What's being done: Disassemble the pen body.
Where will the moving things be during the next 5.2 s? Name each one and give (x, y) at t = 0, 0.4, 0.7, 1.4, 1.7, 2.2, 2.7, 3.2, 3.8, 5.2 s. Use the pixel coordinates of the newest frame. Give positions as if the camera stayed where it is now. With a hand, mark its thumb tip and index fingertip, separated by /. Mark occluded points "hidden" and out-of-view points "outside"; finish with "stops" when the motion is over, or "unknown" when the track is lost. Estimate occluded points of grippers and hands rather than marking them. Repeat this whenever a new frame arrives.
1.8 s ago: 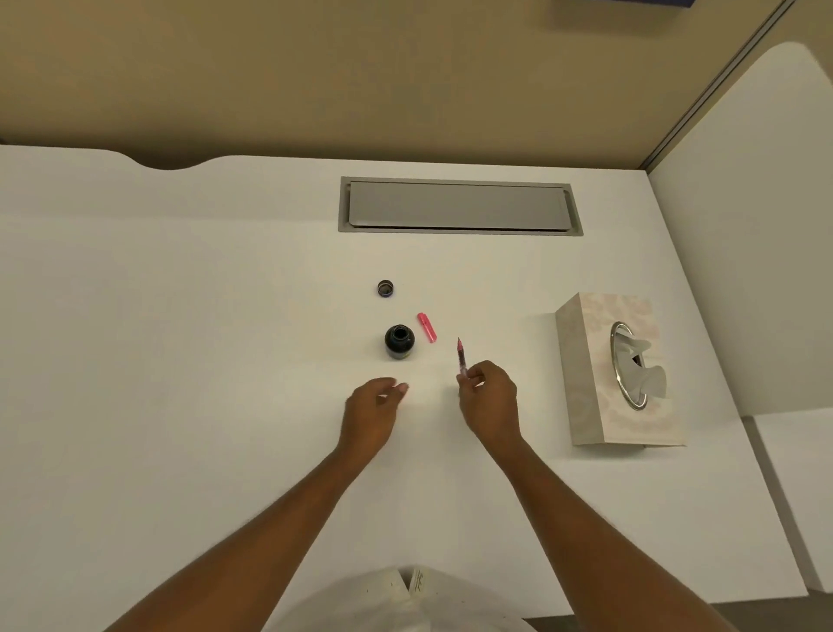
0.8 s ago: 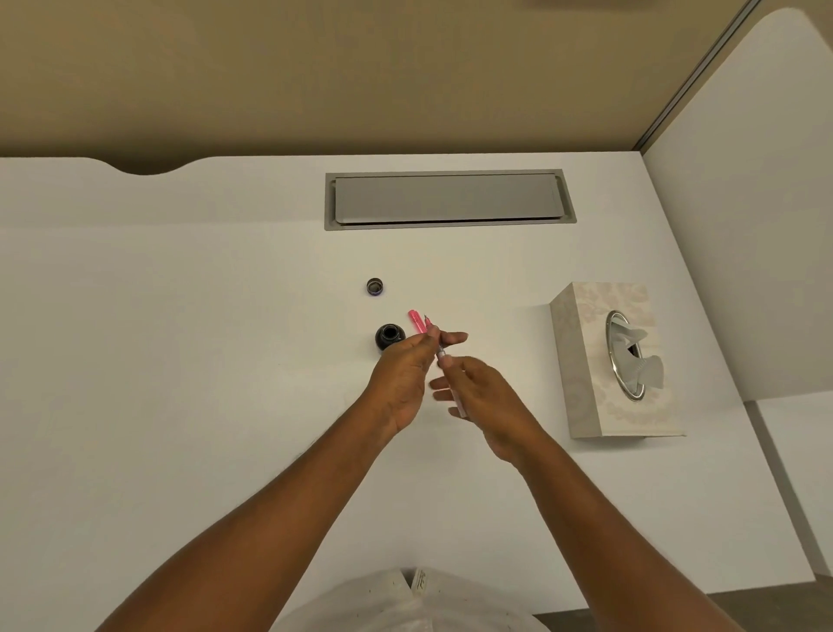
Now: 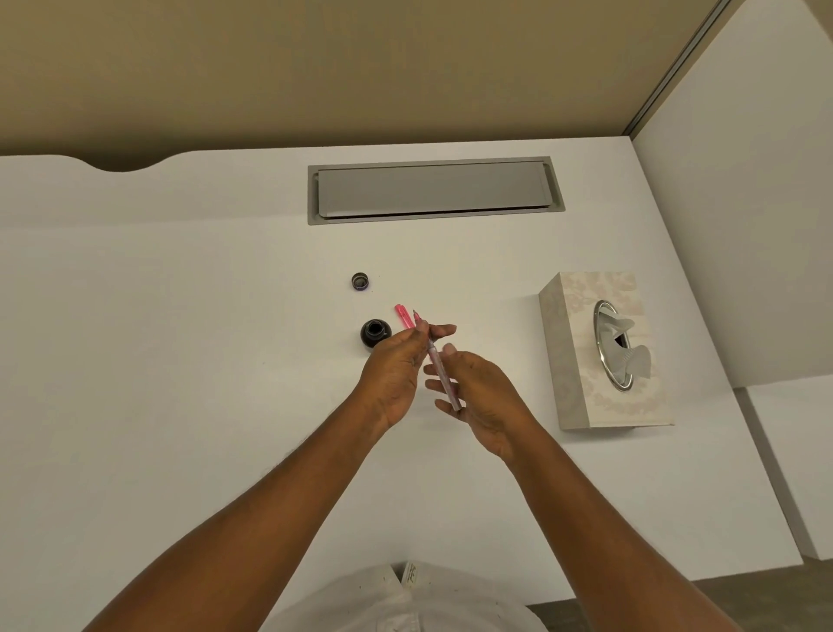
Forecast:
fountain pen nib section with red-ended ink converter: (431, 347) (433, 347) (433, 348) (394, 329) (388, 339) (375, 337) stops
translucent pink pen barrel: (446, 382) (448, 381) (451, 393) (465, 380) (455, 363) (449, 365) (445, 367) (410, 390) stops
left hand: (425, 321)/(451, 336) (427, 321)/(452, 335) (427, 321)/(451, 335) (375, 298)/(399, 303) (371, 308)/(396, 313) (357, 308)/(381, 313) (355, 309)/(378, 313) stops
right hand: (439, 351)/(433, 362) (446, 350)/(430, 363) (439, 352)/(434, 363) (461, 382)/(456, 375) (450, 365)/(451, 356) (442, 367)/(454, 352) (438, 369)/(454, 352) (433, 371)/(455, 352) (432, 372)/(455, 352) (400, 396)/(461, 350)

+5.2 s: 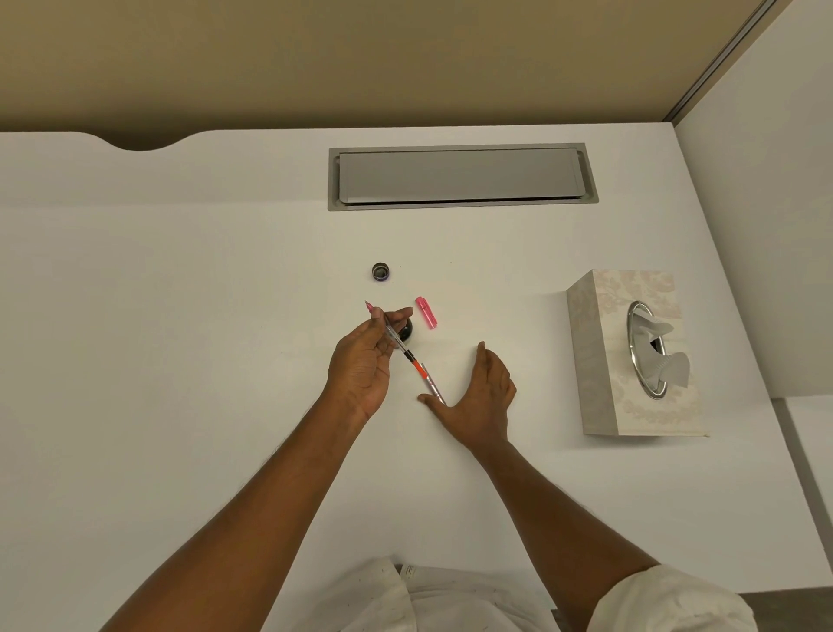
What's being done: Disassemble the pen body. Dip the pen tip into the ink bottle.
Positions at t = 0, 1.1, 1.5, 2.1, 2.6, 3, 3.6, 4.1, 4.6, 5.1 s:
fountain pen nib section with red-ended ink converter: (397, 340) (396, 317) (403, 307) (427, 308) (415, 325) (411, 320) (403, 317) stops
left hand: (379, 310)/(403, 316) (374, 289)/(399, 291) (383, 284)/(416, 285) (369, 339)/(374, 344) (379, 317)/(385, 306) (399, 330)/(403, 312) (400, 323)/(399, 310) stops
right hand: (420, 393)/(483, 347) (470, 308)/(484, 291) (414, 312)/(420, 304) (427, 305)/(439, 302) (422, 321)/(430, 316) (411, 320)/(417, 307) (406, 318)/(404, 299) (407, 318)/(401, 297) (412, 321)/(409, 292) (413, 305)/(410, 297)

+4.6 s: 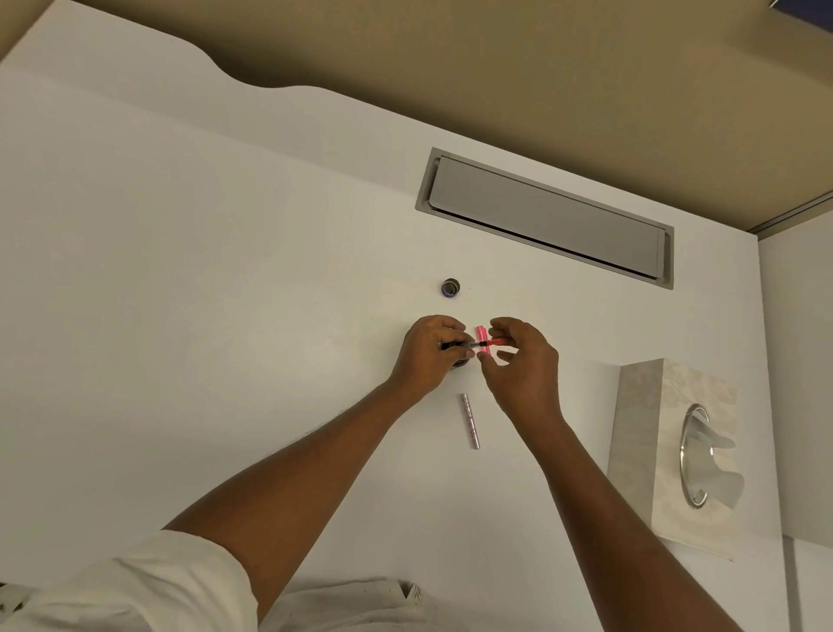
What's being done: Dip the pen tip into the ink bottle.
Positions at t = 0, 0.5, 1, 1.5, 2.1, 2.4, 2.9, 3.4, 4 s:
right hand: (486, 355)/(492, 325) (498, 341)/(495, 331) (497, 336)/(498, 353) (497, 340)/(497, 333) (494, 336)/(498, 339) (500, 342)/(495, 334) (496, 342)/(499, 333) (501, 338)/(498, 346) (504, 339)/(500, 346)

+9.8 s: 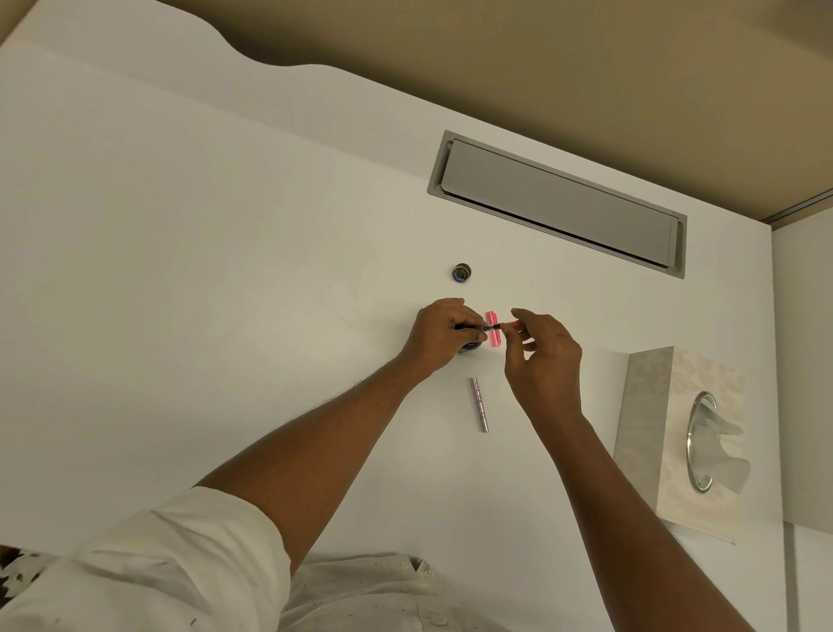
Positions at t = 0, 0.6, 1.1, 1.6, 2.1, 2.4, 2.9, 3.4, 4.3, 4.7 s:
fountain pen nib section with red-ended ink converter: (487, 327) (487, 327) (487, 327) (487, 327) (489, 327) (488, 327) (486, 327) (487, 327) (494, 326) (506, 326)
left hand: (481, 337)/(480, 327) (481, 337)/(481, 327) (480, 337)/(480, 327) (481, 336)/(481, 327) (482, 337)/(480, 327) (482, 337)/(480, 327) (481, 336)/(480, 327) (481, 336)/(480, 327) (484, 336)/(483, 322) (482, 336)/(477, 307)

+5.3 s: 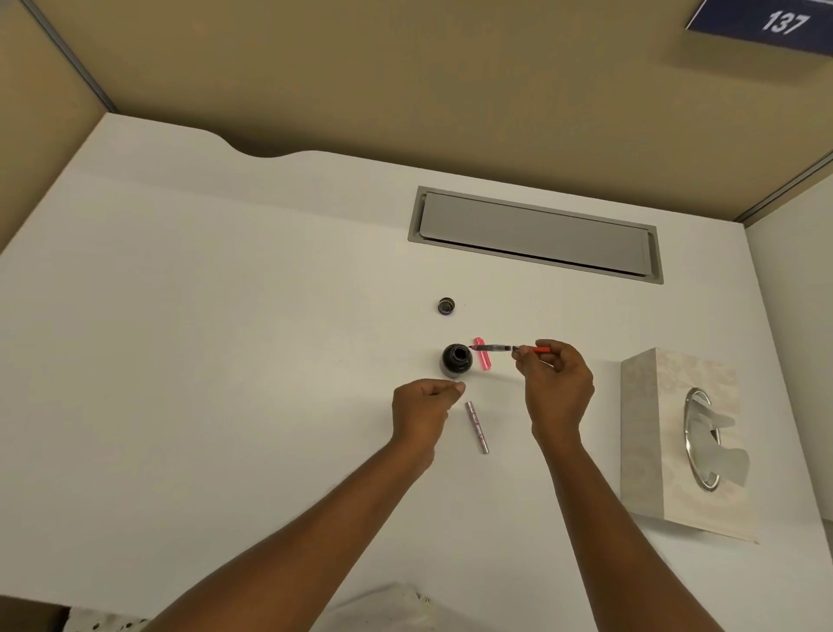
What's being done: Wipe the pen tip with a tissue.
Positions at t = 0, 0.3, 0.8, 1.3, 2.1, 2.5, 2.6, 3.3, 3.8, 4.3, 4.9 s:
fountain pen nib section with red-ended ink converter: (510, 348) (522, 353) (531, 353) (547, 372) (576, 402) (580, 407) (580, 410) (580, 416) (557, 424) (522, 450) (462, 464)
white paper tissue: (722, 451) (722, 451) (722, 451) (722, 451) (720, 441) (752, 441) (758, 442) outside (817, 403) (696, 409) (536, 408)
left hand: (463, 387)/(460, 389) (496, 370)/(493, 370) (515, 342)/(521, 343) (532, 357)/(539, 361) (562, 383)/(572, 386) (570, 392)/(575, 391) (573, 394)/(575, 394) (580, 399)/(582, 398) (583, 410)/(557, 402) (542, 436)/(523, 423) (477, 447)/(471, 443)
right hand: (526, 348)/(536, 345) (535, 360)/(542, 358) (548, 366)/(551, 363) (729, 442)/(817, 433) (730, 437)/(729, 445) (784, 437)/(784, 437) (795, 439)/(793, 436) outside outside (675, 391)/(693, 398) (546, 385)/(534, 398)

